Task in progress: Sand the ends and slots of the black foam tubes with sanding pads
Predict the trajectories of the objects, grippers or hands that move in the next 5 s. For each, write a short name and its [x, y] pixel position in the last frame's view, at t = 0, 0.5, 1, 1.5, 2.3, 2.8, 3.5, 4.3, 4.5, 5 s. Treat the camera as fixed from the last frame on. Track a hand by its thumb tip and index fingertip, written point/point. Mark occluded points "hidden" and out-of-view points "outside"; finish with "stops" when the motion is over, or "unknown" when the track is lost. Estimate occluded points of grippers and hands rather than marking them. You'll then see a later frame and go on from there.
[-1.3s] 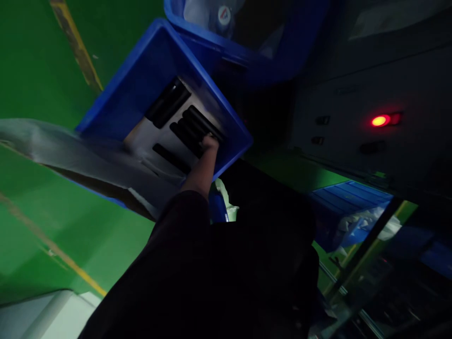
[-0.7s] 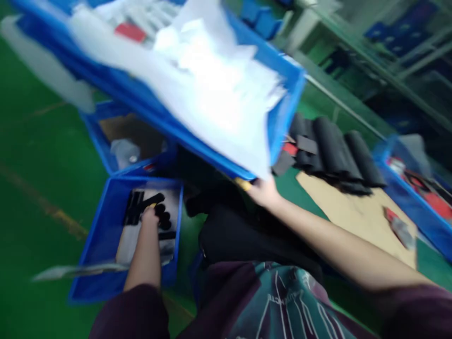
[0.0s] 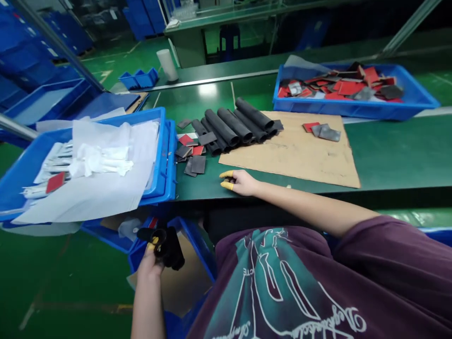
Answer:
bunch of black slotted tubes: [164, 245] [193, 248] [259, 255] [333, 159] [302, 147] stops
single black tube: hidden hidden hidden hidden [340, 143] [337, 143] [335, 141] [367, 139] [374, 136] [369, 135]
right hand: [219, 187]/[217, 182] [240, 166]/[238, 152] [272, 162]/[272, 148] [356, 148]/[338, 150] [330, 149]/[329, 134] [328, 144]/[328, 132] [326, 141]/[326, 131] [353, 138]/[363, 123] [359, 139]/[370, 123] [354, 138]/[365, 123]

